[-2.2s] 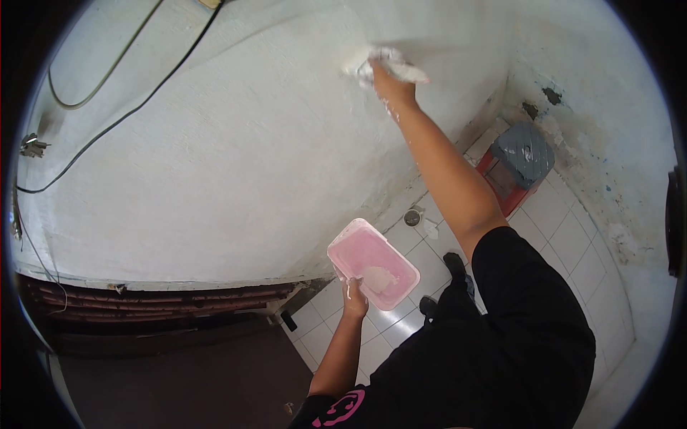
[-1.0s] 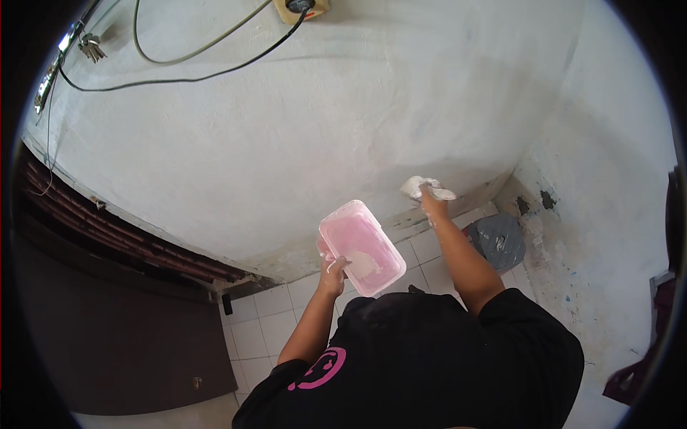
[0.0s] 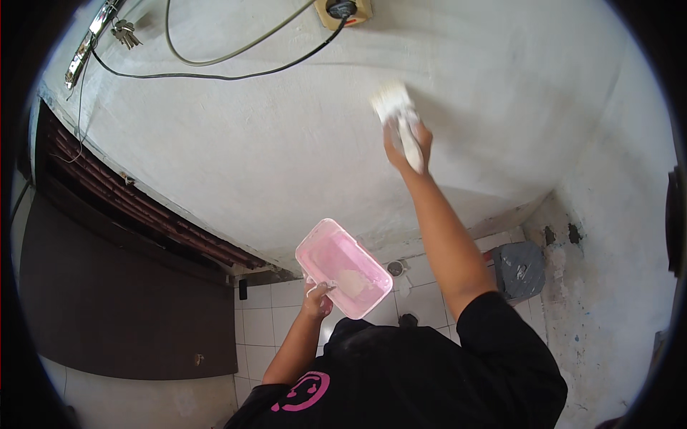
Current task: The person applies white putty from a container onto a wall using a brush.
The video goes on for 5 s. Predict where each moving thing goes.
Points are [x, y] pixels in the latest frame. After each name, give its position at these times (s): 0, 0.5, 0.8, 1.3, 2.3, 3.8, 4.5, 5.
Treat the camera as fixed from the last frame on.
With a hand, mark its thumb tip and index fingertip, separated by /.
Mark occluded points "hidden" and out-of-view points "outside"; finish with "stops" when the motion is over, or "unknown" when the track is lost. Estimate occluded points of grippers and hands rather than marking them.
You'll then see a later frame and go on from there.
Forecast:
pink plastic container: [343, 268] [330, 271] [302, 268] [292, 279] [290, 271] [317, 249] [332, 228] [328, 229]
wide paint brush: [400, 120] [411, 53] [414, 178] [285, 279] [289, 281] [354, 237] [421, 148] [387, 106]
left hand: [322, 285]/[323, 261] [308, 274]/[316, 261] [276, 260]/[285, 247] [269, 263]/[277, 255] [277, 265]/[279, 254] [291, 241]/[292, 230] [308, 224]/[300, 214] [303, 226]/[295, 215]
right hand: [390, 122]/[396, 116] [387, 51]/[402, 50] [405, 172]/[413, 167] [279, 281]/[281, 268] [292, 296]/[289, 276] [359, 236]/[358, 218] [418, 147]/[430, 130] [373, 111]/[384, 107]

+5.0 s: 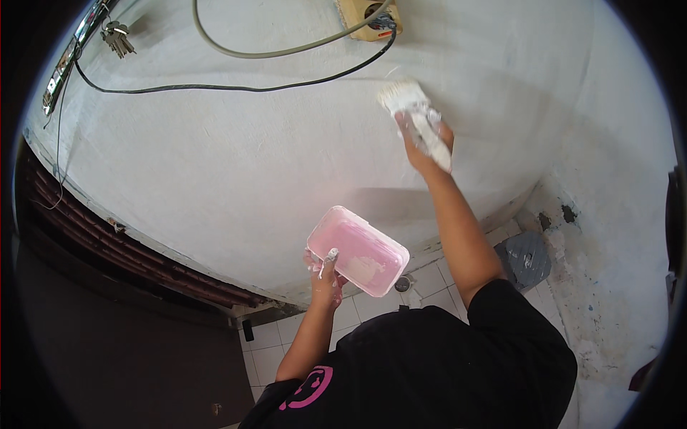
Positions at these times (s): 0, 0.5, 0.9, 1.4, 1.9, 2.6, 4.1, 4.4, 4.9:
pink plastic container: [359, 251] [356, 263] [352, 270] [350, 272] [350, 276] [344, 283] [334, 296] stops
wide paint brush: [414, 117] [426, 86] [448, 104] [447, 95] [444, 146] [445, 117] [410, 197] [397, 214] [410, 199]
left hand: [335, 252]/[318, 243] [332, 262]/[325, 251] [329, 267]/[324, 258] [328, 270]/[324, 261] [326, 274]/[321, 266] [320, 283]/[315, 274] [311, 297]/[304, 288] [309, 296]/[300, 289] [307, 298]/[298, 290]
right hand: [402, 123]/[411, 119] [414, 90]/[423, 91] [433, 98]/[441, 100] [439, 91]/[444, 86] [433, 143]/[438, 139] [441, 105]/[436, 106] [396, 233]/[408, 188] [415, 239]/[404, 197] [409, 196]/[414, 189]

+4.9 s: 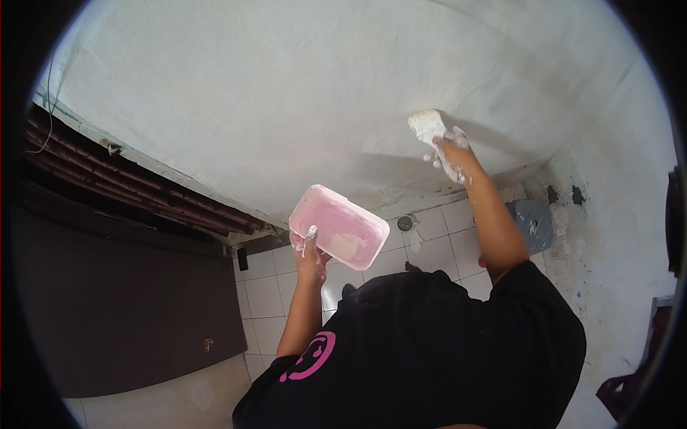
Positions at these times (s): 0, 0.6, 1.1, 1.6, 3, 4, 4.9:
pink plastic container: [339, 227] [331, 232] [310, 240] [303, 238] [300, 239] [302, 240] [309, 243]
wide paint brush: [435, 138] [457, 107] [447, 149] [404, 174] [317, 244] [311, 247] [315, 260]
left hand: [314, 230]/[304, 220] [306, 234]/[300, 222] [286, 241]/[281, 227] [279, 238]/[274, 223] [282, 240]/[272, 225] [286, 241]/[278, 224] [291, 242]/[290, 230]
right hand: [435, 136]/[439, 129] [457, 103]/[448, 106] [446, 134]/[446, 141] [409, 171]/[409, 179] [329, 254]/[333, 237] [332, 251]/[330, 244] [350, 312]/[322, 267]

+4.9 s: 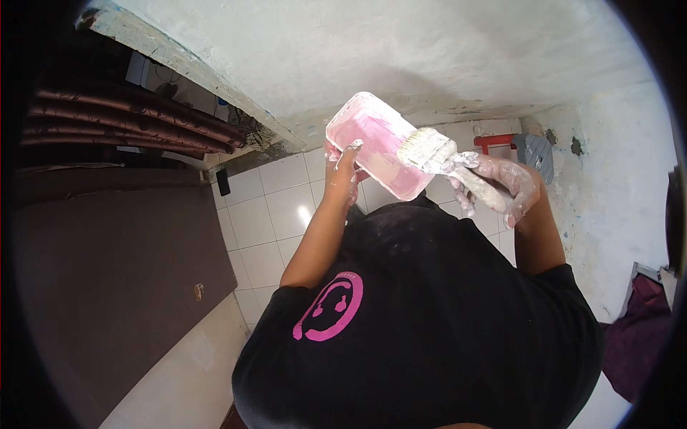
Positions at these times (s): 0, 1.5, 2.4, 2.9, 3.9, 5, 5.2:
pink plastic container: [380, 146] [385, 149] [381, 149] [383, 140] [384, 93] [342, 90] [344, 87]
wide paint brush: [449, 164] [414, 138] [428, 168] [446, 138] outside hidden hidden
left hand: [358, 144]/[347, 130] [357, 143]/[348, 123] [357, 143]/[347, 125] [356, 130]/[342, 114] [342, 67]/[342, 55] [295, 60]/[302, 47] [298, 57]/[307, 42]
right hand: [506, 227]/[456, 174] [412, 148]/[411, 137] [435, 167]/[428, 164] [482, 133]/[454, 127] [558, 2]/outside unknown

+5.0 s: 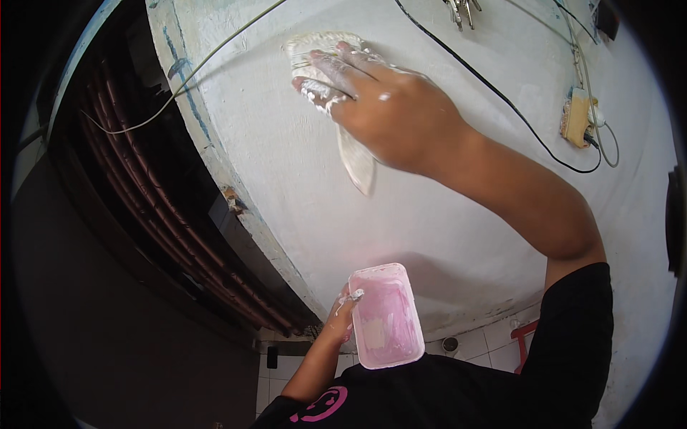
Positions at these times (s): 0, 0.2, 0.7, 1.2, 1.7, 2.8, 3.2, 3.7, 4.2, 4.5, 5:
pink plastic container: [385, 315] [387, 314] [382, 313] [386, 322] [397, 337] [377, 341] [376, 336] [381, 337] [400, 341] [400, 342] [385, 332]
wide paint brush: [335, 97] [350, 179] [340, 141] [335, 89] [357, 99] [322, 90] [307, 113] [346, 240] [429, 269] [452, 189] [446, 235]
left hand: [359, 293]/[363, 282] [360, 291]/[367, 279] [353, 292]/[360, 282] [358, 303]/[363, 292] [370, 321]/[373, 309] [350, 327]/[350, 313] [348, 323]/[348, 309] [355, 331]/[350, 318] [379, 342]/[369, 332] [380, 345]/[372, 335] [358, 330]/[363, 321]
right hand: [345, 128]/[335, 109] [355, 181]/[341, 167] [361, 149]/[358, 143] [351, 116]/[343, 113] [359, 131]/[348, 116] [343, 114]/[320, 100] [325, 130]/[290, 128] [357, 245]/[347, 244] [440, 280]/[430, 277] [455, 207]/[444, 197] [448, 242]/[440, 228]

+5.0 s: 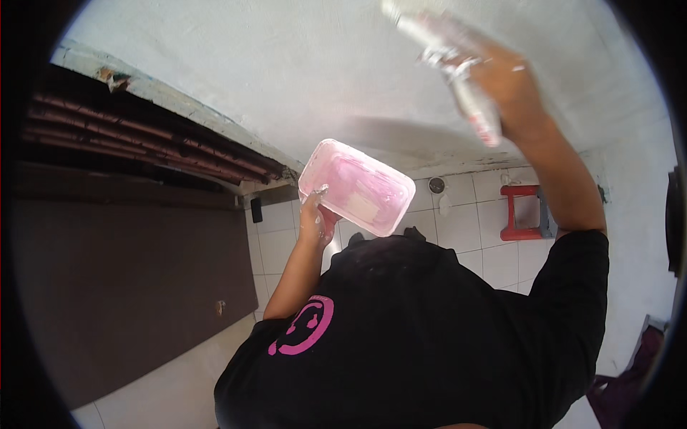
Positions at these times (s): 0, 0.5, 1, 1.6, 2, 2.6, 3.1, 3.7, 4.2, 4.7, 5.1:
pink plastic container: [357, 188] [356, 188] [369, 223] [357, 218] [344, 221] [369, 222] [425, 204] [445, 224] [464, 230] [452, 252] [444, 274]
wide paint brush: [448, 62] [448, 182] [434, 223] [444, 185] [458, 149] [455, 154] [535, 249] [505, 231] [516, 246] [487, 271] [471, 299]
left hand: [323, 188]/[331, 174] [319, 181]/[330, 170] [337, 211]/[353, 198] [319, 213]/[327, 213] [315, 229]/[325, 222] [336, 222]/[346, 221] [386, 212]/[398, 196] [412, 233]/[420, 207] [428, 237]/[435, 212] [416, 262]/[425, 236] [407, 285]/[416, 260]
right hand: [450, 74]/[439, 51] [438, 190]/[440, 182] [434, 222]/[440, 224] [449, 185]/[451, 182] [459, 153]/[462, 154] [457, 154]/[460, 158] [546, 268]/[543, 244] [507, 229]/[515, 219] [512, 254]/[524, 243] [481, 283]/[488, 273] [468, 310]/[475, 299]

